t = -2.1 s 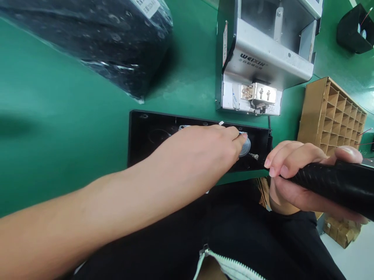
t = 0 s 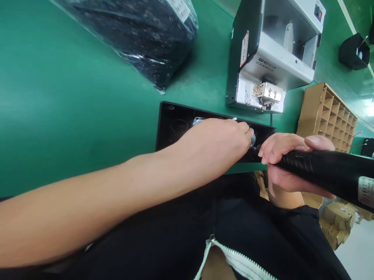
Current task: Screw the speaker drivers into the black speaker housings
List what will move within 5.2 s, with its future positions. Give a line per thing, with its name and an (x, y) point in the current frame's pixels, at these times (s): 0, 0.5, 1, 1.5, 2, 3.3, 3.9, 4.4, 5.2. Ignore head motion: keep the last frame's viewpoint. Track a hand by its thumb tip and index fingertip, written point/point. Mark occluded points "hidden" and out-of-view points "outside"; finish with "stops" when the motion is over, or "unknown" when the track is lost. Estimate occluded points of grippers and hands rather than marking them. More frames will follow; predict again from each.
black electric screwdriver: (324, 171) (326, 176) (331, 180) hidden hidden (307, 101) (298, 102) (282, 102) (292, 112)
left hand: (233, 140)/(238, 145) (233, 139)/(238, 144) (230, 140)/(240, 138) (228, 159)/(231, 151) (230, 156)/(232, 147) (229, 159)/(228, 154) (223, 160)/(225, 157) (222, 161)/(228, 159) (227, 157)/(229, 157)
right hand: (336, 195)/(314, 141) (315, 212)/(314, 157) (329, 213)/(315, 153) unknown

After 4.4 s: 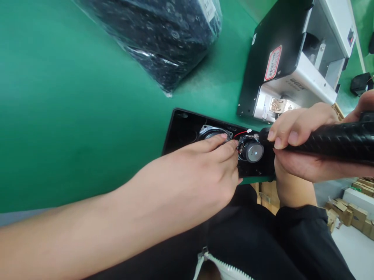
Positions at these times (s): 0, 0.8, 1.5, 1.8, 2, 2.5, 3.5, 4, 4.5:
black electric screwdriver: (332, 141) (336, 150) (371, 177) outside outside outside hidden hidden hidden
left hand: (229, 174)/(234, 171) (234, 170)/(234, 168) (235, 167)/(231, 171) (235, 167)/(228, 170) (237, 169)/(227, 166) (229, 170)/(233, 162) (241, 191)/(241, 193) (267, 232)/(242, 213) (213, 202)/(232, 154)

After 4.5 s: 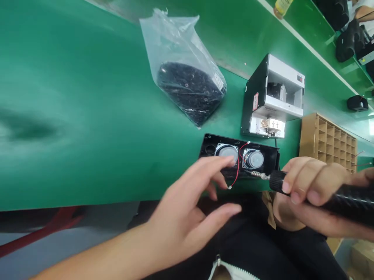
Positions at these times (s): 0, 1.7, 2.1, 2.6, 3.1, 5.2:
black electric screwdriver: hidden (301, 183) (302, 166) (308, 170) (303, 169) (341, 168)
left hand: (225, 189)/(235, 156) (227, 172)/(234, 166) (230, 173)/(234, 166) (227, 173)/(235, 165) (229, 174)/(234, 167) outside

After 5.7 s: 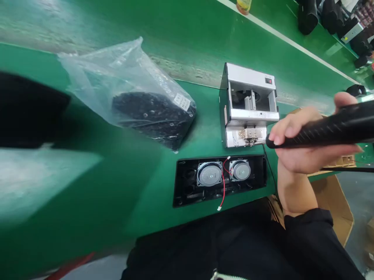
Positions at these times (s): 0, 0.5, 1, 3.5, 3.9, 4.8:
black electric screwdriver: (327, 131) (307, 142) (289, 151) (255, 160) (272, 157) (309, 161)
black speaker housing with glossy grille: (21, 59) (19, 163) stops
right hand: (368, 160)/(329, 108) (347, 151)/(319, 102) (342, 141)/(300, 112) (251, 189)/(224, 148) (318, 193)/(265, 126) outside/(331, 122)

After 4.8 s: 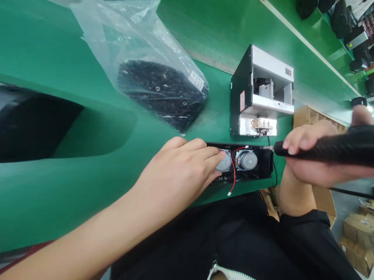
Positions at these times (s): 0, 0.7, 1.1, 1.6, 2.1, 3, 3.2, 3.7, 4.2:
black electric screwdriver: (333, 149) hidden hidden (300, 184) (282, 182) (267, 195) (263, 188) (361, 135) (331, 121)
open black housing with two speaker drivers: (231, 163) (231, 163) (231, 163) (231, 163) (231, 163) (231, 163) (231, 163) (232, 165) (238, 167)
left hand: (217, 165)/(220, 162) (241, 179)/(241, 182) (231, 190)/(240, 198) (215, 165)/(219, 168) (217, 163)/(214, 172) (223, 170)/(222, 173) (225, 172)/(224, 169) (209, 177)/(205, 142) (213, 180)/(208, 141)

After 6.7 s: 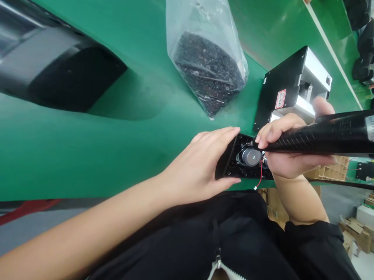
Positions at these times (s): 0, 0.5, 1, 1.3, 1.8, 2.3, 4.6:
black electric screwdriver: (321, 137) (289, 146) (348, 145) outside outside outside (308, 179)
open black housing with two speaker drivers: (254, 159) (259, 162) (257, 163) (256, 161) (255, 161) (257, 161) (246, 161)
left hand: (237, 179)/(239, 130) (249, 185)/(245, 134) (242, 187)/(242, 136) (230, 171)/(234, 129) (230, 171)/(235, 128) (233, 173)/(236, 128) (233, 175)/(248, 134)
right hand: (360, 173)/(303, 114) (329, 173)/(269, 142) unknown

